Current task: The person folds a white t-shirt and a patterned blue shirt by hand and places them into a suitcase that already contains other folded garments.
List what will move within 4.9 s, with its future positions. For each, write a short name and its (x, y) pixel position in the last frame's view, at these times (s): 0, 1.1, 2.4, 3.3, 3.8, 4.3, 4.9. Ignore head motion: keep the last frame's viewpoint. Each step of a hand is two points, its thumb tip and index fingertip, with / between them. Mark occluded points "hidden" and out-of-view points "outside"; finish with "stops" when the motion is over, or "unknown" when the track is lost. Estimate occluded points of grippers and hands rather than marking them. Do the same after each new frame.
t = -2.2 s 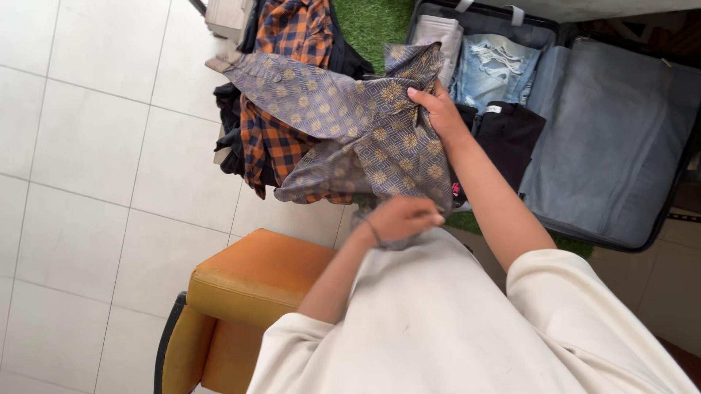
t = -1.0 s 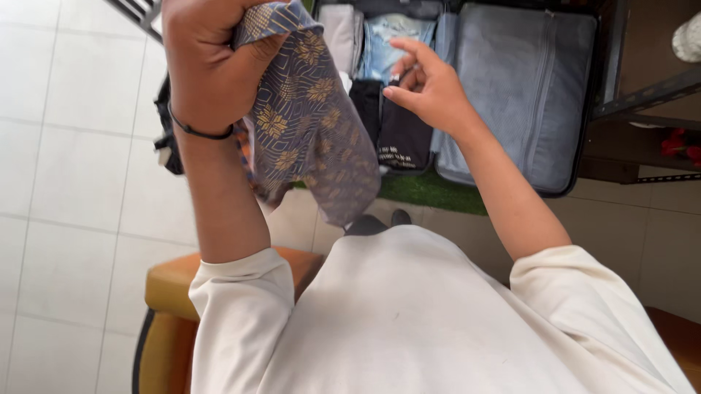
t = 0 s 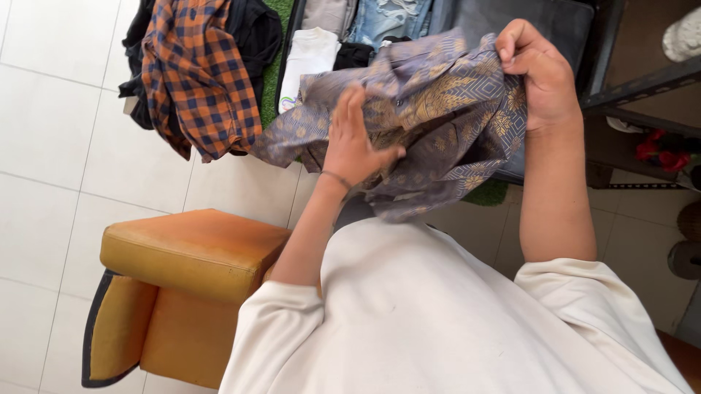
blue and gold patterned shirt: (422, 120) (416, 99) (408, 103) (316, 67) (305, 56) (311, 75) outside
left hand: (400, 153)/(367, 96) (403, 53)/(390, 37) (368, 11)/(377, 12) outside outside outside outside
right hand: (508, 65)/(511, 63) (478, 50)/(481, 46) (487, 67)/(491, 61) (482, 24)/(482, 9) (563, 91)/(572, 84) (605, 99)/(616, 97) (211, 65)/(216, 54)

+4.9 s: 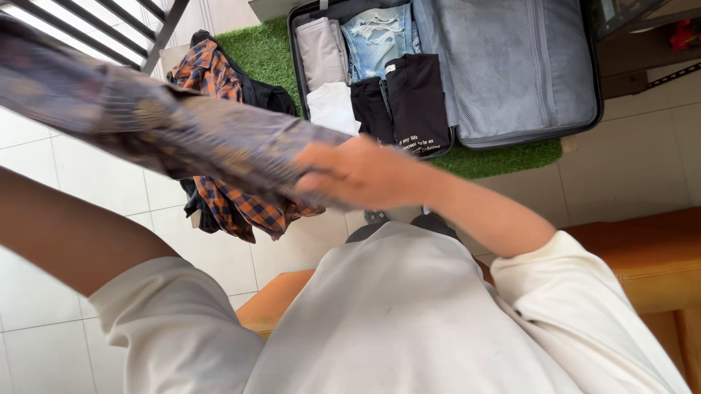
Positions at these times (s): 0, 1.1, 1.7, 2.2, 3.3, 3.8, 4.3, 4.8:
blue and gold patterned shirt: (197, 137) (392, 72) (402, 67) (416, 75) (399, 86) (408, 95) (402, 103) (398, 104)
left hand: (124, 39)/(123, 34) outside outside (448, 70)/(443, 46) (299, 147)/(278, 152) (298, 169)/(285, 167) (290, 179)/(285, 174) (282, 186)/(279, 177)
right hand: (306, 185)/(299, 172) (489, 147)/(484, 138) (524, 158)/(524, 152) (537, 132)/(556, 114) (490, 104)/(504, 81) (481, 157)/(504, 152) (487, 189)/(487, 183) (509, 190)/(497, 185)

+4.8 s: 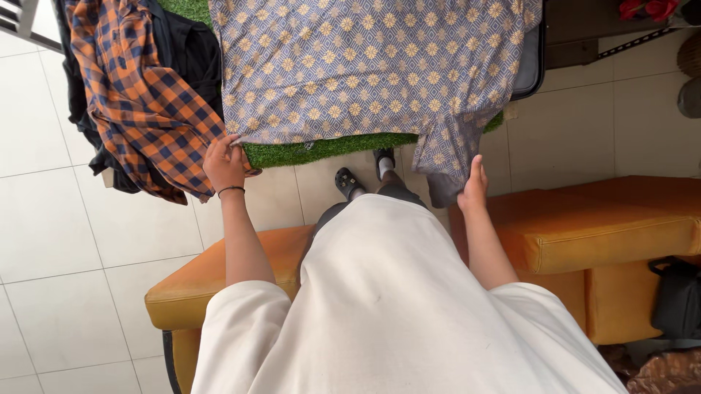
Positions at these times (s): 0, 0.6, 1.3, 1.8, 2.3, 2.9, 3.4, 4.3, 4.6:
blue and gold patterned shirt: (370, 57) (364, 55) (368, 18) outside outside outside outside outside outside
left hand: (237, 146)/(234, 136) (233, 141)/(231, 138) (219, 95)/(223, 93) (220, 45)/(220, 45) (222, 27)/(218, 28) (378, 28)/(380, 13) outside outside outside
right hand: (480, 157)/(469, 152) (481, 179)/(473, 180) (562, 86)/(553, 73) outside outside outside outside outside outside

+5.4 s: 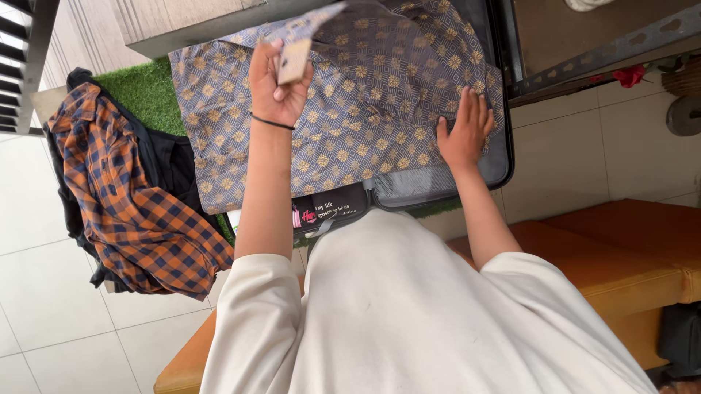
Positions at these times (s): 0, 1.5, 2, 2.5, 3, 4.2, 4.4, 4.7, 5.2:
blue and gold patterned shirt: (340, 107) (348, 121) (346, 126) (346, 122) (337, 116) (340, 118) (344, 122) (348, 124) (351, 117)
left hand: (274, 45)/(289, 49) (240, 180)/(232, 174) (292, 179)/(281, 163) (287, 182)/(265, 166) (312, 144)/(301, 129) (288, 173)/(264, 158) (248, 192)/(220, 181) (320, 175)/(303, 156) (308, 173)/(285, 155)
right hand: (442, 119)/(468, 89) (460, 164)/(451, 159) (413, 175)/(410, 159) (420, 155)/(434, 127) (451, 142)/(455, 139) (419, 159)/(433, 131) (434, 162)/(451, 137) (372, 168)/(377, 137) (399, 141)/(404, 112)

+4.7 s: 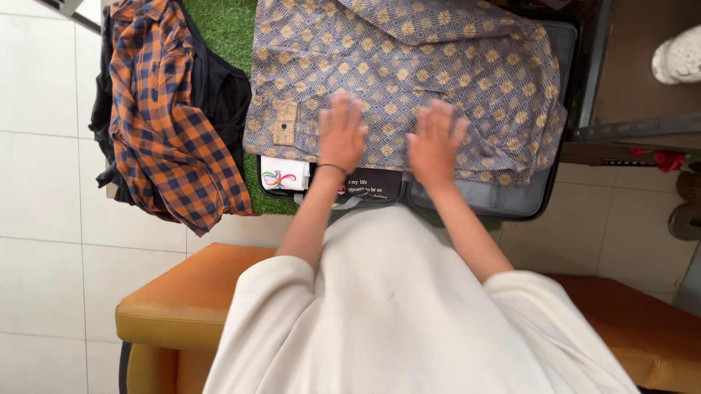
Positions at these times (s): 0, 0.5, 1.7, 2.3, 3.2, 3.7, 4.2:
blue and gold patterned shirt: (405, 88) (408, 86) (397, 75) (398, 41) (394, 91) (395, 98) (401, 93)
left hand: (359, 128)/(350, 103) (346, 123)/(331, 98) outside outside (267, 53)/(273, 50) (255, 77)/(256, 70) (253, 89)/(249, 84)
right hand: (410, 138)/(426, 111) (443, 124)/(458, 100) outside outside (531, 54)/(558, 44) (525, 31)/(532, 32) (653, 110)/(664, 105)

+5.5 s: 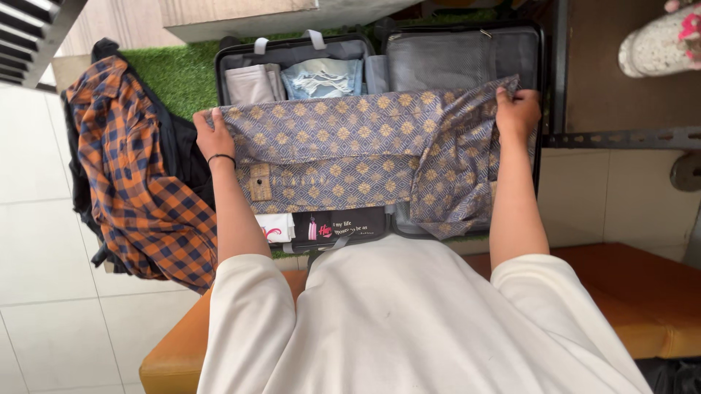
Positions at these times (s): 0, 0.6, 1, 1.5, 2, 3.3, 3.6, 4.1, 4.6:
blue and gold patterned shirt: (367, 151) (366, 151) (370, 154) (384, 164) (381, 177) (379, 182) (377, 180) (385, 194) (382, 218)
left hand: (218, 109)/(212, 115) (272, 127)/(258, 113) (454, 254)/(481, 224) (437, 267)/(449, 265) (404, 271)/(431, 267) (394, 294)/(386, 275) (393, 286)/(384, 268) (384, 302)/(387, 293) (382, 329)/(376, 309)
right hand: (502, 90)/(515, 96) (493, 114)/(514, 110) (492, 141)/(496, 141) (491, 196)/(502, 190) (471, 220)/(493, 204) (446, 259)/(456, 253) (412, 276)/(420, 266) (429, 302)/(417, 290) (471, 259)/(471, 243)

